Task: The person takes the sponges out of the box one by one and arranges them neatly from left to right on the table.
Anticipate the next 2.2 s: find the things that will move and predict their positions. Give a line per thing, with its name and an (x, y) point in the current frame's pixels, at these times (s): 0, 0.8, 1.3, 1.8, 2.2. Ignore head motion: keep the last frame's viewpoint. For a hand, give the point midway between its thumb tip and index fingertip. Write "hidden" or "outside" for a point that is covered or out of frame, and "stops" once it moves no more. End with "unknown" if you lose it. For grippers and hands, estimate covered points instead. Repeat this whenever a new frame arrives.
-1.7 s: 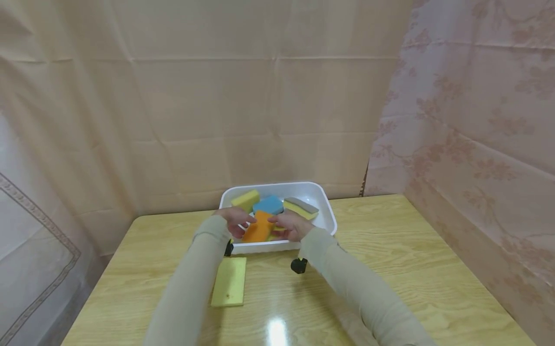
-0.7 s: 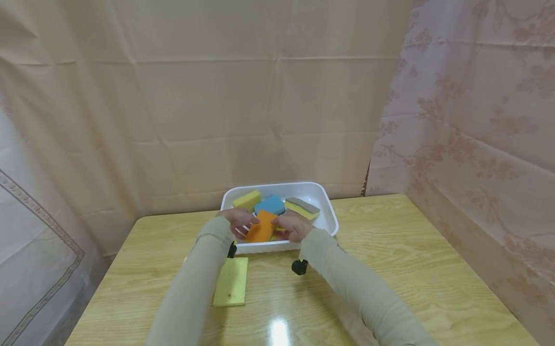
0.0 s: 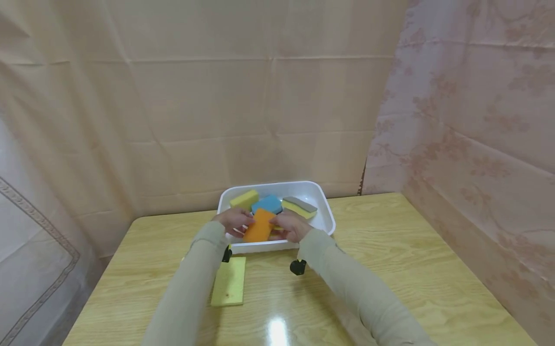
orange sponge: (259, 226) (260, 217) (265, 216) (267, 219) (270, 224)
left hand: (255, 222) (253, 211) (258, 209) (260, 213) (262, 219)
right hand: (270, 220) (272, 207) (276, 207) (278, 210) (280, 213)

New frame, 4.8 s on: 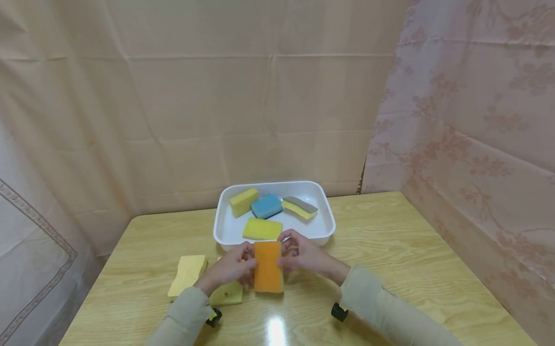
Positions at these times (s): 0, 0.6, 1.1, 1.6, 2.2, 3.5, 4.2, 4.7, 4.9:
orange sponge: (268, 267) (266, 275) (266, 275) (265, 276) stops
left hand: (259, 259) (257, 266) stops
right hand: (278, 251) (278, 260) (278, 260) (273, 259) (270, 260) (271, 265) stops

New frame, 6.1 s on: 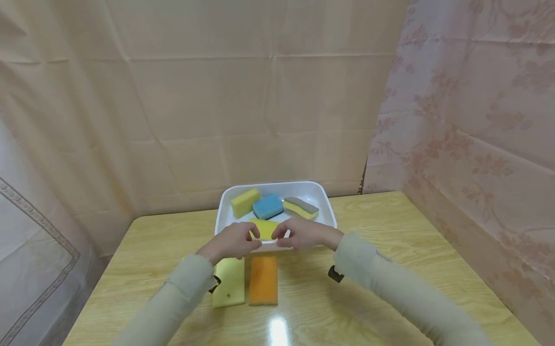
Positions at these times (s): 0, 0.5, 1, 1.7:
left hand: (260, 243) (253, 231) (246, 230) (252, 223)
right hand: (275, 242) (278, 223) (277, 217) (276, 225)

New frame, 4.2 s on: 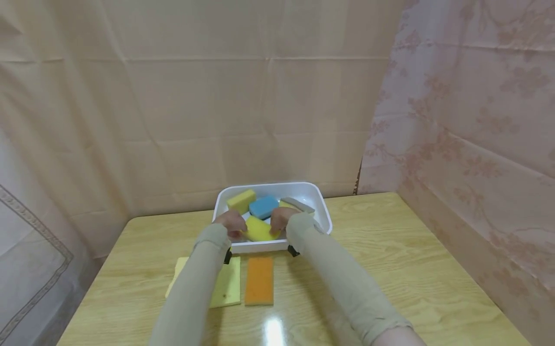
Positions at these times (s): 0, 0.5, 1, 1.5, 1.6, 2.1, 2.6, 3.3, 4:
bright yellow flat sponge: (259, 230) (261, 227) (260, 227) (260, 224) (260, 224) (263, 217) (266, 213) (270, 203) (278, 207)
left hand: (244, 232) (246, 227) (246, 222) (246, 218) (247, 217) (252, 210) (254, 204) (257, 191) (264, 194)
right hand: (273, 230) (272, 228) (268, 228) (266, 221) (266, 219) (270, 211) (273, 207) (280, 199) (289, 204)

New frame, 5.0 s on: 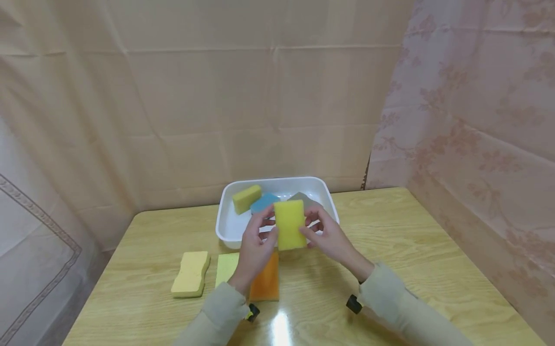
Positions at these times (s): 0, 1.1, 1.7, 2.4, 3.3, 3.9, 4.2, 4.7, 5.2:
bright yellow flat sponge: (290, 225) (301, 257) (303, 267) (303, 267) (301, 269) stops
left hand: (277, 216) (290, 246) (292, 256) (292, 260) (290, 261) (290, 261) (290, 261) (290, 263) (291, 256)
right hand: (303, 223) (313, 251) (316, 260) (313, 259) (311, 262) (311, 264) (311, 264) (311, 263) (309, 254)

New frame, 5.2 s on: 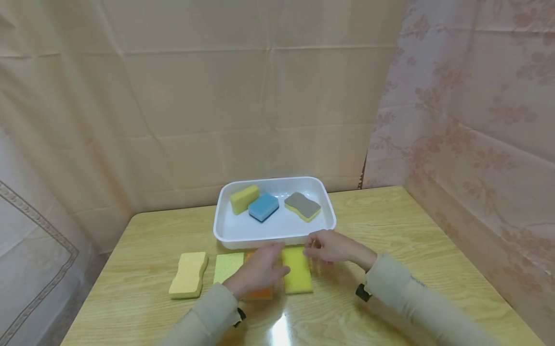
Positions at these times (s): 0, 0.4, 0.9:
left hand: (289, 255) (282, 241) (263, 228)
right hand: (307, 254) (303, 238) (294, 217)

